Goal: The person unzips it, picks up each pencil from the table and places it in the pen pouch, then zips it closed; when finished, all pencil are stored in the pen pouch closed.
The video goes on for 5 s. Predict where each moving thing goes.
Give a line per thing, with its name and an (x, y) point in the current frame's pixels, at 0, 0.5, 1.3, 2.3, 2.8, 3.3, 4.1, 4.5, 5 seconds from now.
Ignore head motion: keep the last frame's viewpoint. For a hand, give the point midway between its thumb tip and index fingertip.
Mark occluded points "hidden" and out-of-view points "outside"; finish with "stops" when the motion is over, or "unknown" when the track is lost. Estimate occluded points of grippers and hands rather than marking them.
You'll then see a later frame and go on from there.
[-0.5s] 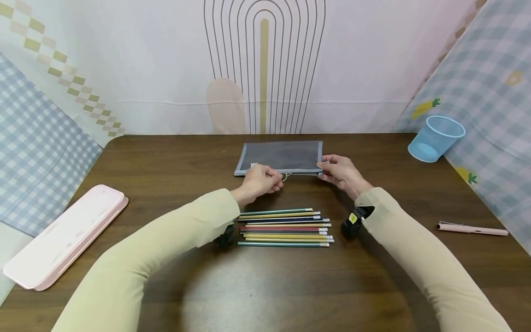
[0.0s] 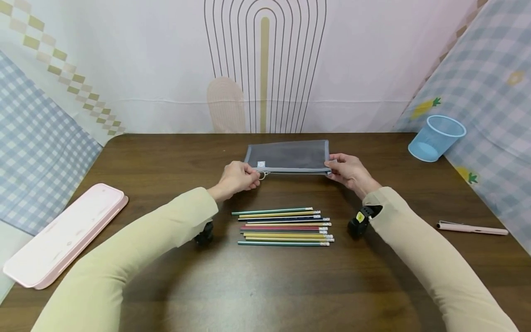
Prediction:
left hand: (261, 178) (248, 179) (242, 181) (239, 181) (238, 181) (238, 182) (248, 159) (248, 160) (249, 163)

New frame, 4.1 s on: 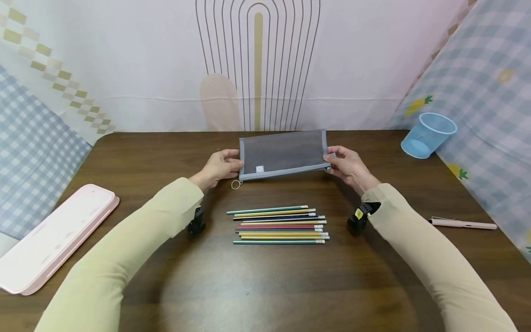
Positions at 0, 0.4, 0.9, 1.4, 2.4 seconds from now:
right hand: (327, 154) (326, 154) (325, 154) (300, 169) (286, 163)

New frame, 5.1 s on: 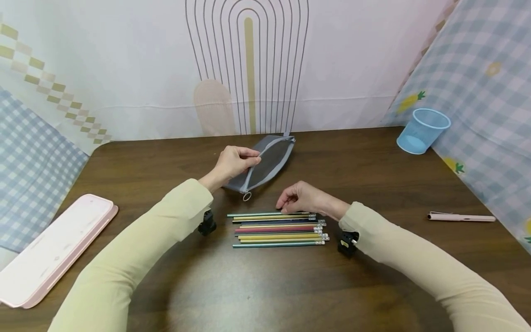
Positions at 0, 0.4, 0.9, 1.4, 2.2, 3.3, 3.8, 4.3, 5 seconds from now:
teal green pencil: (269, 214) (274, 212) (283, 207) (306, 184) (277, 168) hidden hidden hidden hidden
yellow pencil: (275, 218) (275, 218) (275, 218) (275, 218) (275, 218) (275, 218) (278, 217) (282, 218) (297, 197)
right hand: (283, 211) (289, 212) (300, 208) (315, 191) (279, 169) (288, 212) (290, 216) (293, 218) (305, 200)

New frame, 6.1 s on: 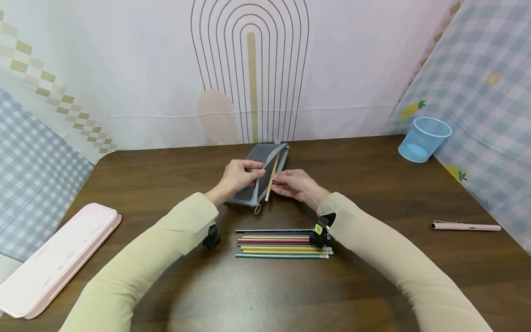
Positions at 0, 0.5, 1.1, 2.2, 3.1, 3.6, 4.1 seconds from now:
black pencil: (277, 231) (277, 231) (277, 231) (283, 227) (300, 190) (279, 178) (266, 178)
right hand: (275, 176) (271, 177) (286, 224) (295, 226) (306, 195) (280, 177) (271, 174)

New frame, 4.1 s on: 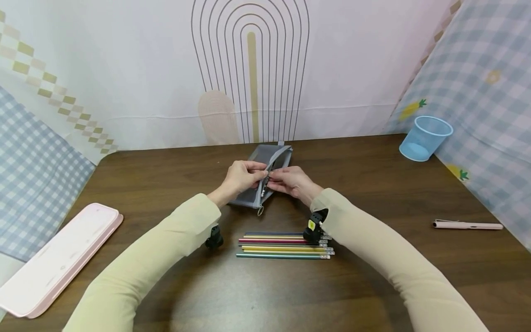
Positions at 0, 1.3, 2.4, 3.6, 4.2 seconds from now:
dark blue pencil: (285, 234) (288, 228) (295, 214) (276, 178) (267, 173)
right hand: (272, 174) (293, 228) (302, 216) (277, 174) (272, 173)

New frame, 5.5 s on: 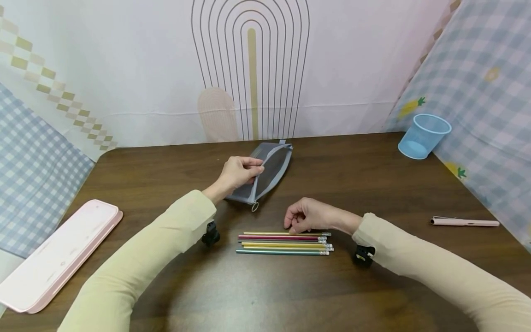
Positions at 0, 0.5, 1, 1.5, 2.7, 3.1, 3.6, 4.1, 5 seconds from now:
yellow pencil: (287, 234) (288, 231) (296, 215) (302, 193) (267, 178) (266, 172) hidden hidden hidden
right hand: (291, 231) (293, 231) (301, 217) (305, 195) (270, 170) (268, 169) (275, 176) (288, 219) (289, 237)

